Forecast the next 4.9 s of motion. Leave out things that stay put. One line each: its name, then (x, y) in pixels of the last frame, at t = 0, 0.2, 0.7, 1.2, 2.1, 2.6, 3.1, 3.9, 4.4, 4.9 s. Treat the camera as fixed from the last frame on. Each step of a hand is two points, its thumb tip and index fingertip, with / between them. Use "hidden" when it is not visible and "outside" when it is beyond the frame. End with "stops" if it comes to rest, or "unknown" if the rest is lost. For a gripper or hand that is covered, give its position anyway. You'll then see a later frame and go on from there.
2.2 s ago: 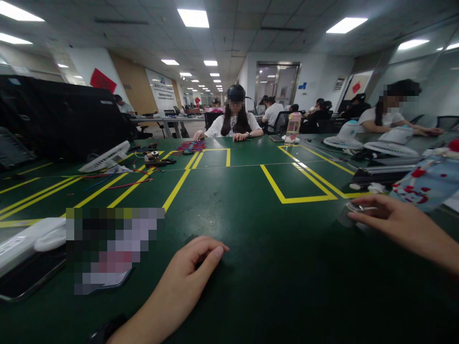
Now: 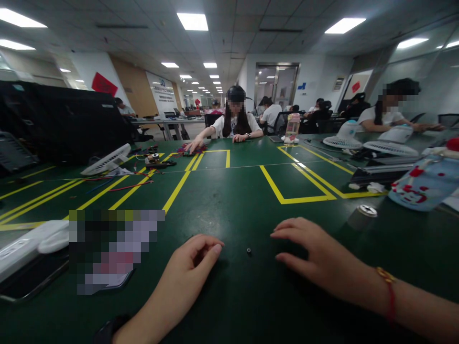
small silver cylindrical motor: (362, 217) (362, 217) (362, 217) (362, 217) (258, 244) (256, 247) (299, 228) (360, 220) stops
tiny dark metal gear: (249, 251) hidden hidden hidden (260, 231) (247, 227) (251, 253) hidden hidden hidden
left hand: (221, 246)/(226, 250) (220, 245)/(223, 255) (222, 246)/(224, 256) (222, 247)/(225, 258) (220, 248)/(224, 257) (245, 231)/(249, 233) (232, 250)/(236, 245) (217, 255)/(222, 264) stops
right hand: (285, 255)/(276, 232) (253, 247)/(250, 245) (365, 202)/(366, 206) (367, 196)/(368, 205) (268, 250)/(260, 228) (261, 262)/(252, 235) (299, 237)/(296, 214) (271, 237)/(265, 233) (367, 208)/(367, 207) (371, 210)/(368, 206)

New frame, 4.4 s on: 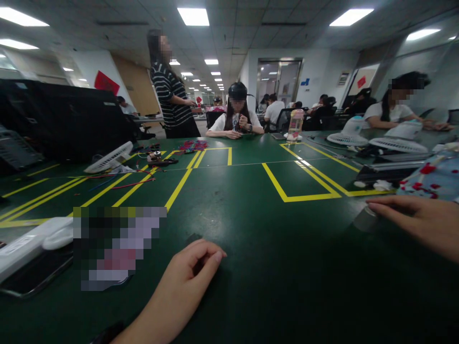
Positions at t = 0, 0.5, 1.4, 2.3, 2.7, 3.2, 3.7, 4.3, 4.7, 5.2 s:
small silver cylindrical motor: (366, 219) (366, 219) (263, 245) (263, 241) (359, 212) (368, 215) (368, 215) (368, 215) (369, 214) (254, 246)
left hand: (223, 251)/(227, 263) (222, 253)/(227, 264) (221, 254)/(226, 267) (252, 248)/(257, 247) (215, 250)/(220, 248) (223, 253)/(225, 253) (223, 255)/(228, 261) stops
right hand: (375, 206)/(374, 205) (380, 208)/(375, 204) (270, 252)/(256, 228) (266, 257)/(255, 225) (356, 218)/(356, 200) (251, 261)/(245, 247) (376, 203)/(372, 203) (379, 200)/(377, 196) (377, 205)/(370, 199) (260, 259)/(245, 232)

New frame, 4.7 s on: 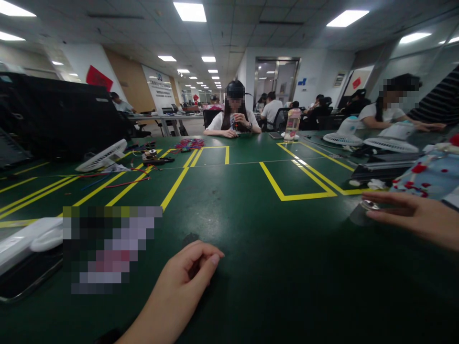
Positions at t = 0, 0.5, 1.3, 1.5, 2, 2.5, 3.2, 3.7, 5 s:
small silver cylindrical motor: (363, 212) (251, 244) (268, 235) (329, 211) (361, 215) (361, 215) (361, 215) (361, 215) (256, 243)
tiny dark metal gear: (247, 249) (247, 249) (247, 249) (247, 249) (247, 249) (302, 228) (365, 204) hidden (249, 224)
left hand: (220, 255)/(224, 260) (219, 256)/(224, 258) (243, 244)/(250, 243) (223, 254)/(230, 257) (216, 253)/(222, 255) (217, 254)/(222, 264) (216, 256)/(222, 265) (216, 256)/(222, 266) (245, 228)/(249, 229)
right hand: (371, 203)/(364, 198) (257, 258)/(242, 231) (271, 246)/(264, 215) (330, 218)/(330, 196) (274, 250)/(264, 225) (361, 199)/(360, 196) (372, 203)/(371, 204) unknown

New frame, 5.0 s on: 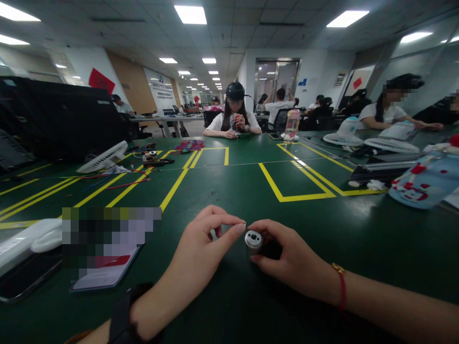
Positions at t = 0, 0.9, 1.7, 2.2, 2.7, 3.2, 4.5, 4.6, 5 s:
small silver cylindrical motor: (253, 245) hidden (357, 214) (357, 214) (352, 212) (249, 246) (359, 213) (358, 213) (354, 214)
tiny dark metal gear: (246, 226) (247, 253) hidden hidden hidden (250, 239) (248, 254) stops
left hand: (242, 229)/(247, 230) (213, 246)/(215, 241) (213, 252)/(218, 248) (212, 254)/(218, 249) (214, 251)/(219, 248) (219, 252)/(226, 246) (211, 242)/(215, 248) (212, 242)/(216, 250) (213, 245)/(218, 255)
right hand: (257, 260)/(250, 235) (323, 232)/(327, 202) (365, 197)/(365, 199) (365, 200)/(364, 202) (356, 214)/(355, 202) (253, 263)/(248, 231) (343, 219)/(351, 195) (318, 230)/(319, 202) (289, 224)/(284, 219)

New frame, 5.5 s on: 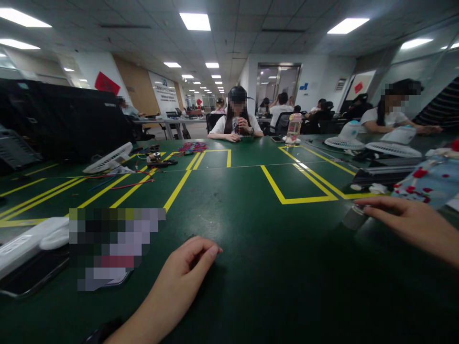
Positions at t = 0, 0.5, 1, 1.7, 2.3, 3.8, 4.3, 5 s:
small silver cylindrical motor: (354, 217) (296, 231) (254, 245) (341, 211) (363, 215) (359, 214) (255, 246) (269, 243)
left hand: (219, 247)/(224, 256) (220, 247)/(224, 257) (251, 237)/(258, 237) (216, 250)/(222, 246) (210, 247)/(212, 246) (213, 249)/(215, 250) (218, 250)/(223, 250) (250, 251)/(255, 249)
right hand: (362, 205)/(359, 204) (306, 236)/(297, 215) (258, 263)/(254, 227) (338, 220)/(336, 200) (256, 251)/(252, 248) (359, 212)/(362, 203) (255, 262)/(248, 233) (273, 254)/(266, 228)

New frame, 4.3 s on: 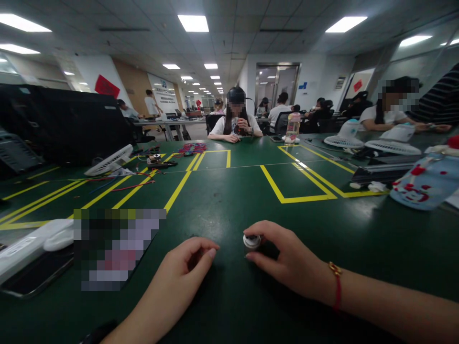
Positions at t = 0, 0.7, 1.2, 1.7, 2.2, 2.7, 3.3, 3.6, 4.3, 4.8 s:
small silver cylindrical motor: (252, 244) (266, 240) (354, 210) (351, 211) (351, 211) (351, 211) (351, 211) (351, 211) (308, 216) (249, 242)
tiny dark metal gear: hidden (253, 247) (250, 252) (250, 252) (250, 252) hidden hidden hidden hidden (249, 235)
left hand: (217, 249)/(222, 249) (248, 250)/(253, 247) (207, 245)/(211, 247) (207, 246)/(211, 249) (208, 249)/(212, 253) (208, 248)/(213, 253) (210, 249)/(215, 254) (210, 249)/(215, 254) (211, 249)/(216, 254) (236, 239)/(243, 232)
right hand: (253, 260)/(246, 231) (271, 252)/(264, 226) (346, 215)/(357, 195) (253, 246)/(252, 245) (255, 259)/(249, 247) (290, 212)/(287, 207) (359, 195)/(359, 199) (358, 201)/(353, 198) (313, 218)/(306, 201) (253, 260)/(248, 222)

